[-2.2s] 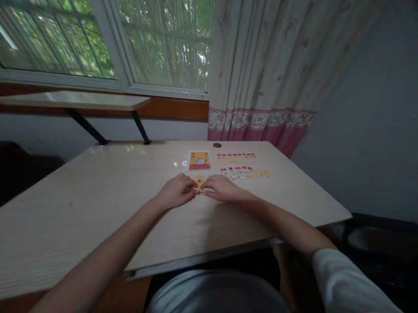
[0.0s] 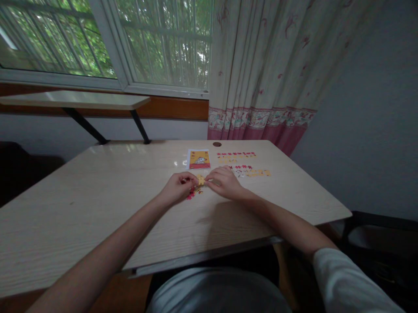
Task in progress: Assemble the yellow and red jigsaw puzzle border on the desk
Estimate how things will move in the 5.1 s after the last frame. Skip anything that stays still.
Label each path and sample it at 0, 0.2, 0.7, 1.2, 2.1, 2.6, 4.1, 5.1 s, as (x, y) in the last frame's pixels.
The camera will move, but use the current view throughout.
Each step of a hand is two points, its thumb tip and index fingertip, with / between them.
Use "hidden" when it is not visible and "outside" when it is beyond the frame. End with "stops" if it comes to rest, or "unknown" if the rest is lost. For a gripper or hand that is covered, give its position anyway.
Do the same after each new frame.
plain yellow puzzle piece: (201, 182) (202, 181) (220, 161) (226, 158) (227, 182) hidden hidden hidden
yellow puzzle piece with dark marks: (200, 192) (200, 192) (200, 192) (200, 192) (200, 192) (200, 192) (201, 183) (202, 178)
left hand: (198, 182)/(196, 184) (199, 182)/(197, 185) (196, 185)/(195, 187) (200, 193)/(199, 191) (200, 193)/(199, 191) (199, 192)/(200, 190) (201, 184)/(203, 182) (202, 180)/(198, 183)
right hand: (205, 182)/(205, 182) (206, 181)/(206, 181) (224, 162)/(222, 162) (230, 158)/(229, 158) (235, 182)/(232, 184) (217, 184)/(213, 186) (200, 187)/(203, 186) (202, 185)/(203, 176)

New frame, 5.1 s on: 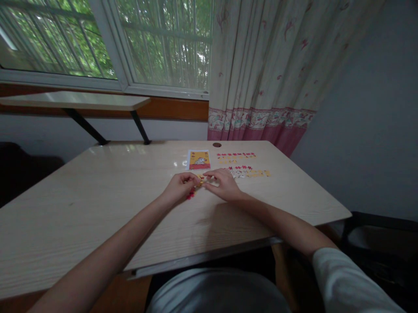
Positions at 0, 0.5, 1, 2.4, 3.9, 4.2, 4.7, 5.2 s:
yellow puzzle piece with dark marks: (202, 179) (202, 178) (220, 164) (240, 162) stops
red puzzle piece: (189, 197) (189, 197) (189, 197) (189, 197) (196, 188) (198, 188) (200, 188) (217, 165)
left hand: (202, 181)/(198, 184) (202, 179)/(198, 182) (191, 186)/(188, 190) (191, 187)/(185, 190) (197, 189)/(191, 191) (198, 189)/(193, 190) (200, 190)/(194, 190) (191, 183)/(190, 186)
right hand: (202, 186)/(203, 176) (205, 182)/(204, 176) (222, 167)/(220, 161) (242, 163)/(241, 162) (201, 191)/(199, 189) (202, 188)/(202, 188) (202, 188)/(203, 187) (222, 166)/(222, 167)

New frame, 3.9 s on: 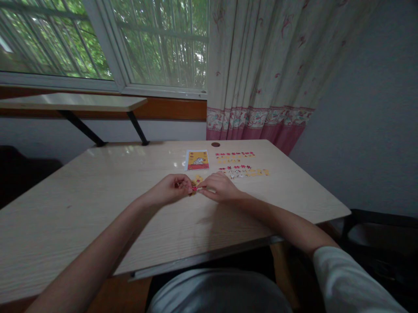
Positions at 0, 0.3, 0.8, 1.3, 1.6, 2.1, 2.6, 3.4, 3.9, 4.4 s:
red puzzle piece: (195, 189) (196, 188) (199, 188) (216, 164) (218, 162) (229, 156) (256, 165) stops
red and yellow puzzle piece: (192, 189) (192, 189) (192, 189) (192, 189) (192, 189) (192, 189) (192, 188) (195, 184) (196, 179) (197, 182)
left hand: (195, 189)/(190, 191) (196, 189)/(191, 190) (198, 191)/(192, 190) (190, 184)/(188, 186) (191, 187)/(186, 191) (188, 182)/(185, 189) (193, 190)/(188, 191) (197, 186)/(194, 187) (198, 178)/(194, 179) (199, 182)/(195, 182)
right hand: (200, 192)/(198, 189) (200, 188)/(201, 188) (201, 188)/(201, 187) (221, 165)/(220, 166) (224, 164)/(223, 164) (233, 156)/(233, 157) (256, 166)/(259, 167) (249, 159)/(248, 160) (200, 185)/(197, 178) (199, 186)/(198, 179)

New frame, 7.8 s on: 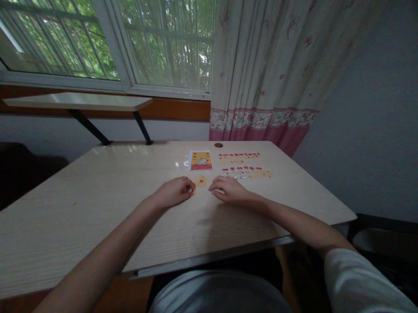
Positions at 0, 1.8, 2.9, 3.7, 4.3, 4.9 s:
yellow puzzle piece with red patch: (193, 193) (203, 199) (241, 152) (248, 162) stops
left hand: (191, 192)/(193, 192) (200, 200)/(202, 189) (190, 184)/(190, 186) (190, 185)/(190, 187) (199, 188)/(204, 183) (199, 188)/(201, 186)
right hand: (213, 192)/(209, 192) (206, 201)/(204, 197) (241, 154)/(240, 151) (249, 164)/(249, 162) (212, 187)/(206, 178) (210, 189)/(208, 186)

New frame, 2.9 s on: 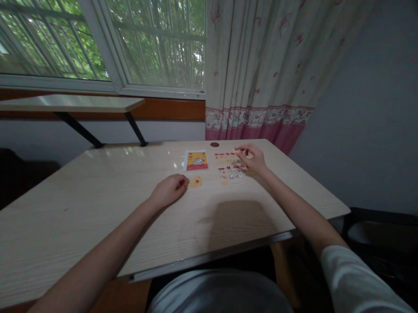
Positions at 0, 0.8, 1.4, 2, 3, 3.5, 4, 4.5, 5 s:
yellow puzzle piece with red patch: (236, 150) (244, 160) stops
yellow puzzle piece with red spot: (197, 182) (197, 182) (198, 182) (202, 187) (203, 186) (202, 184) (210, 169) (228, 157) (249, 158)
left hand: (186, 185)/(186, 187) (186, 185)/(186, 188) (195, 188)/(200, 184) (195, 188)/(197, 187) (203, 188)/(201, 189) (201, 187)/(199, 190) (197, 182)/(196, 185) (188, 183)/(189, 185) (197, 192)/(201, 188)
right hand: (237, 153)/(236, 150) (246, 162)/(245, 161) (208, 187)/(202, 178) (206, 189)/(205, 187) (204, 188)/(206, 187) (203, 189)/(201, 182) (213, 175)/(211, 169) (228, 161)/(227, 156) (249, 159)/(250, 157)

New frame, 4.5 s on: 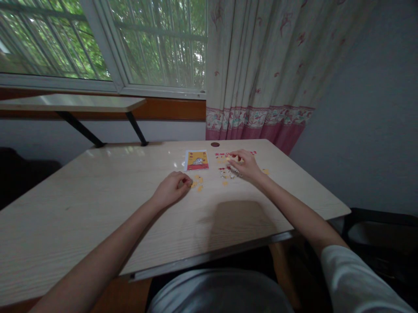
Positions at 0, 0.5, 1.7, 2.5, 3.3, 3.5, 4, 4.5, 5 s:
yellow puzzle piece with red spot: (229, 157) (249, 158) hidden (248, 159) stops
plain yellow puzzle piece: (200, 189) (199, 189) (198, 192) (203, 189) (206, 181) (206, 182) (205, 182) (207, 182) (209, 183)
left hand: (189, 183)/(190, 185) (197, 192)/(202, 188) (197, 193)/(201, 193) (201, 188)/(202, 191) (200, 182)/(200, 184) (201, 184)/(201, 185) (204, 181)/(201, 185) (206, 182)/(204, 184) (206, 184)/(204, 187)
right hand: (229, 161)/(227, 156) (250, 159)/(251, 157) (228, 167)/(226, 165) (205, 190)/(204, 189) (211, 184)/(210, 180) (209, 186)/(209, 181) stops

